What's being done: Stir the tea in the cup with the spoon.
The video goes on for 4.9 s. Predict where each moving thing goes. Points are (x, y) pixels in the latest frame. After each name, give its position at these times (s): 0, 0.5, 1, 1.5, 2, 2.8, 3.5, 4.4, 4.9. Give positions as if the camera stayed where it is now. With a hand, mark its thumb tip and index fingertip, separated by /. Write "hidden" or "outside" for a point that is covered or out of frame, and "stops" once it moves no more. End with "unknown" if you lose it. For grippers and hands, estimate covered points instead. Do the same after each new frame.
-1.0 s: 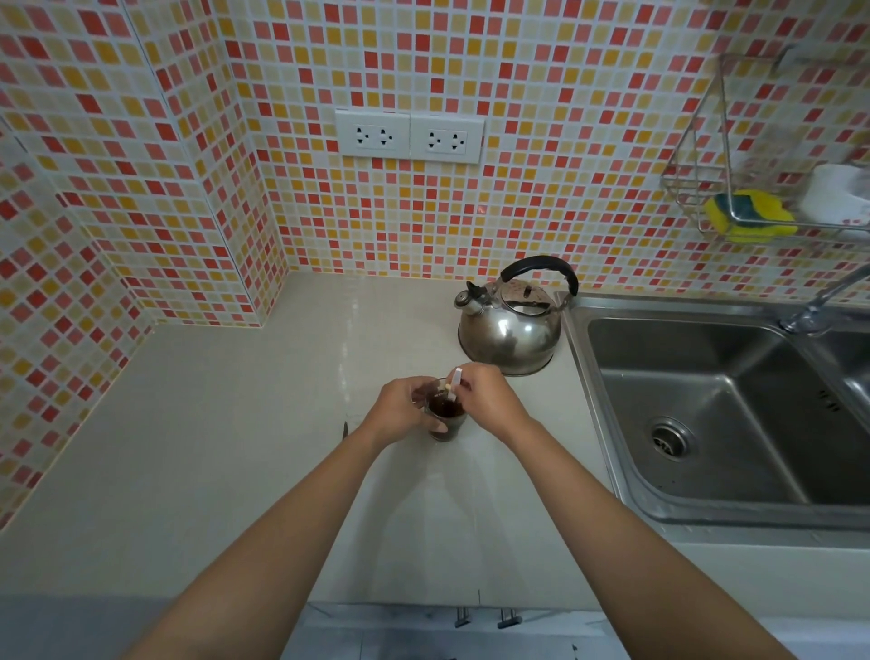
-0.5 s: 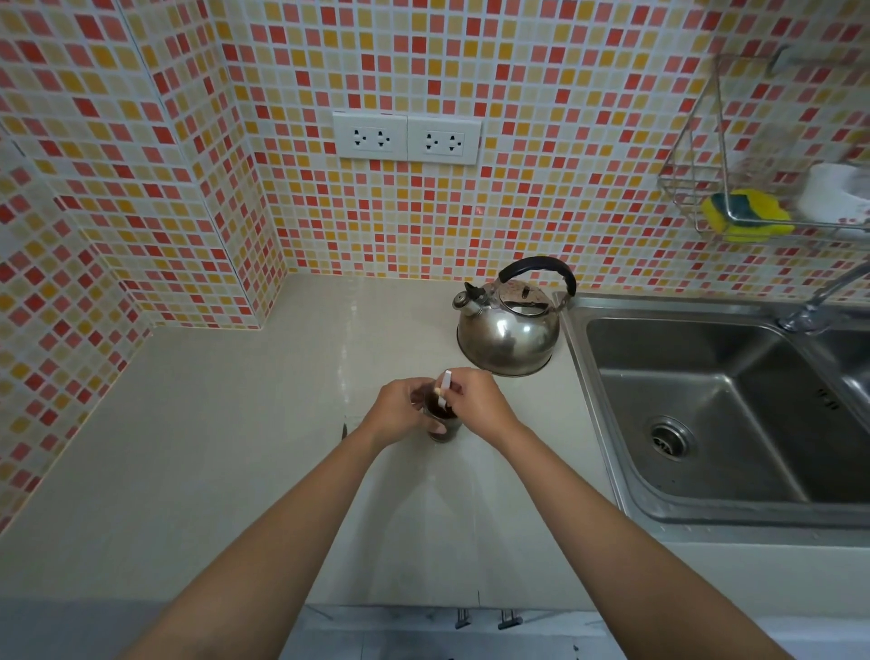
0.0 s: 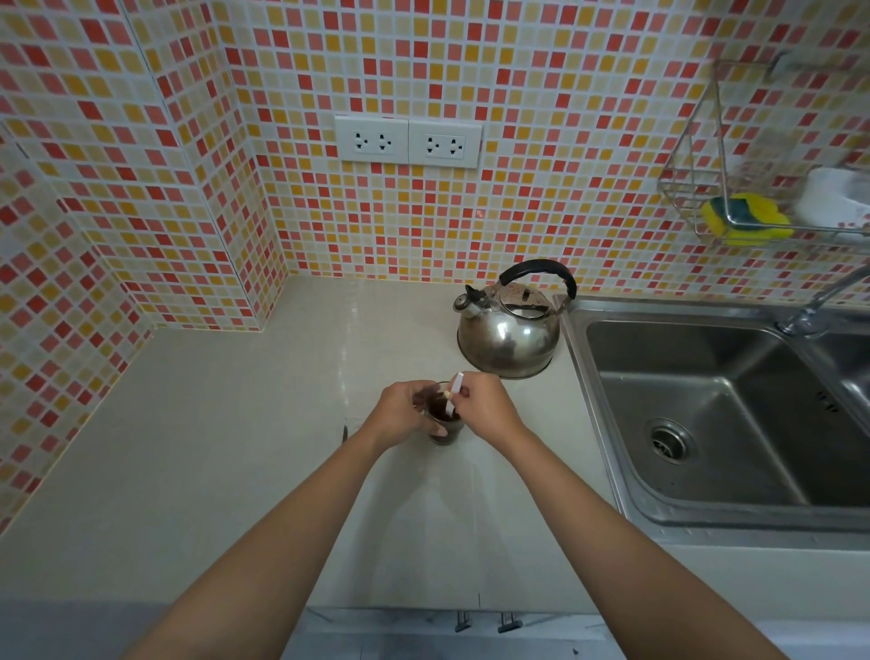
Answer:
white plastic spoon: (454, 393) (461, 387) (454, 391) (467, 390) (453, 386) (478, 391) (463, 394) (464, 388) (470, 393)
right hand: (455, 390)/(451, 402) (461, 383)/(455, 393) (458, 387)/(451, 398) (466, 387)/(461, 395) (455, 380)/(449, 392) (486, 388)/(476, 387) (463, 388)/(457, 402) (463, 386)/(456, 397) (468, 394)/(466, 409)

